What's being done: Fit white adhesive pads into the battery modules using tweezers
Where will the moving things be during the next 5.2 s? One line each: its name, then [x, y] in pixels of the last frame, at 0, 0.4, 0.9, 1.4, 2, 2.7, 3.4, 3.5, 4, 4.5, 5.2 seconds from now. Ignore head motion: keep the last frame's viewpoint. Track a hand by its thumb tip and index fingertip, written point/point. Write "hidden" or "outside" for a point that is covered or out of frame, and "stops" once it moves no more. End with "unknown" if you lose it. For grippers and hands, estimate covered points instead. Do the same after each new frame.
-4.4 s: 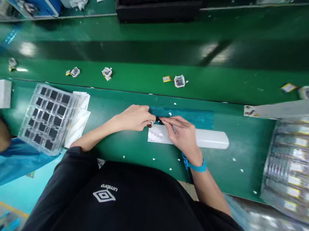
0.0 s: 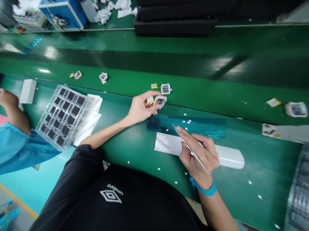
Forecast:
metal tweezers: [192, 150] [191, 150] [190, 149] [185, 149] [192, 146] [194, 147] [195, 146] [196, 147] [200, 148] [191, 148] [188, 147]
white module with yellow battery: [160, 101] [129, 78] stops
white module with yellow battery: [103, 77] [110, 85] [116, 91] [140, 115] stops
white module with yellow battery: [166, 89] [166, 89] [166, 89] [158, 88] [156, 99] [178, 130] [178, 130] [178, 130] [176, 135] [173, 134] [173, 132]
left hand: [160, 106]/[160, 96] [111, 71]/[107, 62] [119, 98]/[122, 93] [156, 91]/[159, 84] [159, 96]/[155, 95] [179, 134]/[183, 128] [177, 131]/[179, 130] [175, 130]/[184, 127] [178, 134]/[183, 135] [176, 133]/[178, 136] [170, 132]/[171, 128]
right hand: [182, 137]/[179, 131] [182, 137]/[181, 131] [182, 136]/[179, 130] [179, 136]/[175, 130] [184, 138]/[177, 128] [182, 133]/[180, 132] [182, 132]/[179, 133] [182, 132]/[181, 132] [185, 132]/[185, 132] [183, 132]/[178, 129] [185, 135]/[174, 128]

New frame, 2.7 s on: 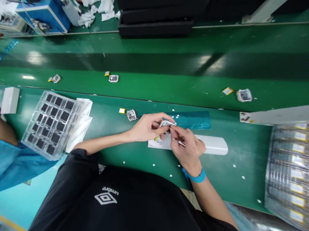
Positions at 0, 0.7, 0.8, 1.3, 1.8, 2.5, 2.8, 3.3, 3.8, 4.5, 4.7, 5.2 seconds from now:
metal tweezers: [183, 140] [184, 139] [185, 140] [189, 140] [181, 142] [179, 141] [177, 142] [186, 134] [183, 133] [176, 133] [177, 132] [178, 130]
white module with yellow battery: [166, 125] [166, 125] [166, 125] [165, 130] [162, 130] [162, 128] [162, 129] [165, 133] [164, 131] [159, 140] stops
left hand: [169, 129]/[172, 124] [166, 126]/[169, 126] [165, 126]/[173, 122] [168, 129]/[173, 130] [166, 129]/[169, 132] [161, 128]/[162, 125] [163, 131]/[163, 127] [166, 134]/[163, 131] [163, 131]/[165, 129] [156, 144]/[157, 142] [153, 142]/[152, 142] [147, 137]/[150, 138]
right hand: [172, 128]/[169, 127] [171, 127]/[169, 128] [172, 127]/[170, 128] [174, 127]/[174, 127] [173, 127]/[168, 125] [175, 130]/[165, 124] [175, 133]/[163, 126] [172, 127]/[164, 130] [170, 126]/[165, 132] [169, 127]/[171, 143] [170, 125]/[170, 140] [169, 124]/[169, 138]

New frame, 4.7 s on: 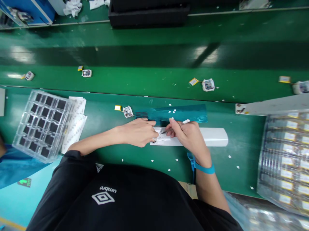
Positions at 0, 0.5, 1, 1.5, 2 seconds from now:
metal tweezers: [174, 127] [175, 125] [176, 124] [191, 118] [191, 122]
white module with yellow battery: [156, 135] [157, 134] [157, 132] [158, 130] [162, 126]
white adhesive pad sheet: [189, 137] [183, 133] stops
left hand: [150, 138]/[149, 138] [145, 134]/[147, 134] [144, 135]/[150, 135] [155, 129]/[152, 129] [162, 131]/[170, 123]
right hand: [166, 120]/[167, 136] [165, 120]/[167, 133] [166, 121]/[164, 132] [182, 114]/[175, 120] [184, 118]/[177, 123]

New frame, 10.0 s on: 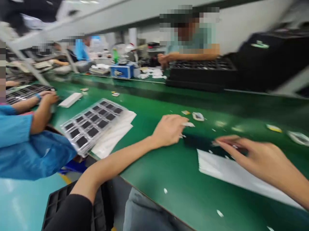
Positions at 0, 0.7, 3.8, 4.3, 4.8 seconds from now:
metal tweezers: hidden [219, 128] hidden hidden [235, 148]
white module with yellow battery: [187, 124] [202, 149] [219, 172] [209, 164] [209, 164]
white adhesive pad sheet: [244, 178] [244, 178] hidden hidden [296, 172]
left hand: [184, 127]/[188, 124] [195, 148]/[201, 147] [204, 165]/[214, 170] [200, 160]/[205, 160] [202, 158]/[204, 158]

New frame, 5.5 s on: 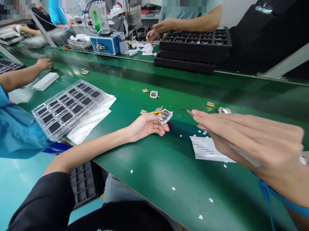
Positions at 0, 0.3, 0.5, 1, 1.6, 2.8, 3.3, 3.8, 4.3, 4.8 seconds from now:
metal tweezers: [223, 139] [201, 159] [189, 155] [182, 155] [186, 151] [281, 161] [224, 159] [190, 139] [194, 151] hidden
white module with yellow battery: [165, 116] [165, 121] [159, 118] [160, 122] [161, 121] [121, 86] [116, 82] stops
white module with yellow battery: [154, 94] [154, 94] [154, 94] [154, 94] [154, 94] [154, 94] [133, 94] [133, 92] [133, 94] [159, 112]
white adhesive pad sheet: [241, 152] [241, 152] [241, 152] [241, 152] [241, 152] [235, 150] [197, 154] [194, 150] [198, 153] [198, 153]
left hand: [165, 114]/[164, 123] [168, 121]/[160, 121] [165, 117]/[154, 119] [164, 123]/[156, 125] [169, 124]/[157, 122] [128, 90]/[125, 81] [138, 95]/[141, 89] [140, 95]/[138, 89] [137, 89]/[135, 86] [154, 96]/[147, 100]
right hand: [207, 126]/[197, 119] [189, 141]/[167, 142] [182, 143]/[164, 146] [176, 141]/[166, 141] [175, 141]/[163, 135] [255, 149]/[247, 151] [215, 161]/[210, 151] [182, 143]/[179, 133] [195, 152]/[182, 142] [204, 137]/[192, 137]

